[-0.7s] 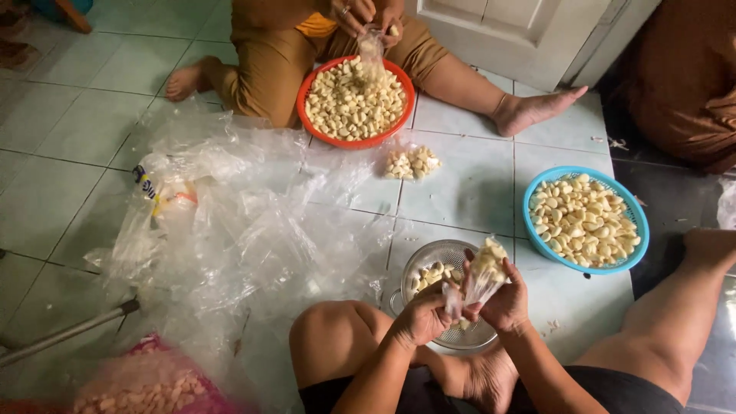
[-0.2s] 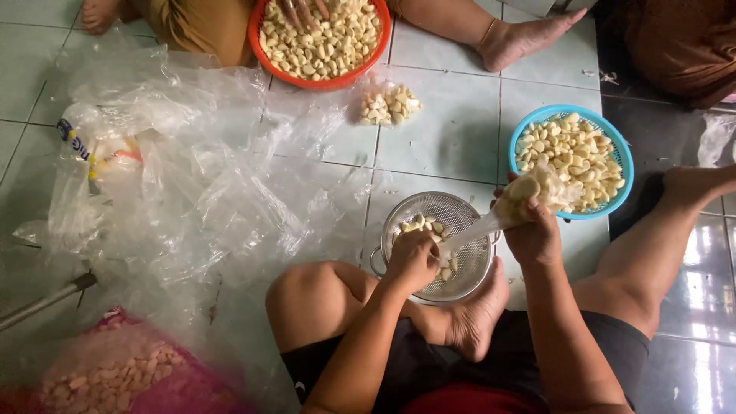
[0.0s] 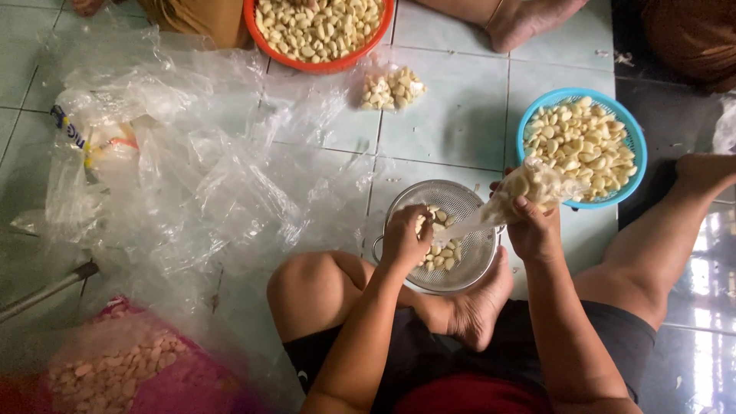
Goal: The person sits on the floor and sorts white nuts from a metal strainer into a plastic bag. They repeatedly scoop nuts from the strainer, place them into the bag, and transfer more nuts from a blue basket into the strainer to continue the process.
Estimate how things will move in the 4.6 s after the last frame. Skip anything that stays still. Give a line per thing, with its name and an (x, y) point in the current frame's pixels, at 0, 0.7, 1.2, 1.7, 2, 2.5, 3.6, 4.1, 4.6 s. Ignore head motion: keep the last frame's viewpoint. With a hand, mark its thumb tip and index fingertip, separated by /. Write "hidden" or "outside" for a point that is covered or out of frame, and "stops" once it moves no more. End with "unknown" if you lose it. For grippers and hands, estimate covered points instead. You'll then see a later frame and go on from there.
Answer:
small clear plastic bag of white nuts: (520, 193) (508, 186) (514, 185) (515, 185) (516, 186) (519, 189) (506, 196) (478, 211) (484, 208)
left hand: (425, 224)/(428, 218) (391, 203)/(393, 196) (390, 199)/(389, 194) (391, 200)/(392, 194) (392, 201)/(392, 195) (415, 224)/(411, 230) (430, 240)/(423, 232) (422, 227)/(413, 212) (404, 235)/(400, 217)
right hand: (517, 196)/(517, 166) (488, 196)/(525, 152) (492, 190)/(531, 152) (493, 188)/(532, 152) (491, 189)/(530, 154) (498, 191)/(538, 158) (496, 195)/(529, 165) (507, 184)/(491, 189) (530, 172)/(512, 166)

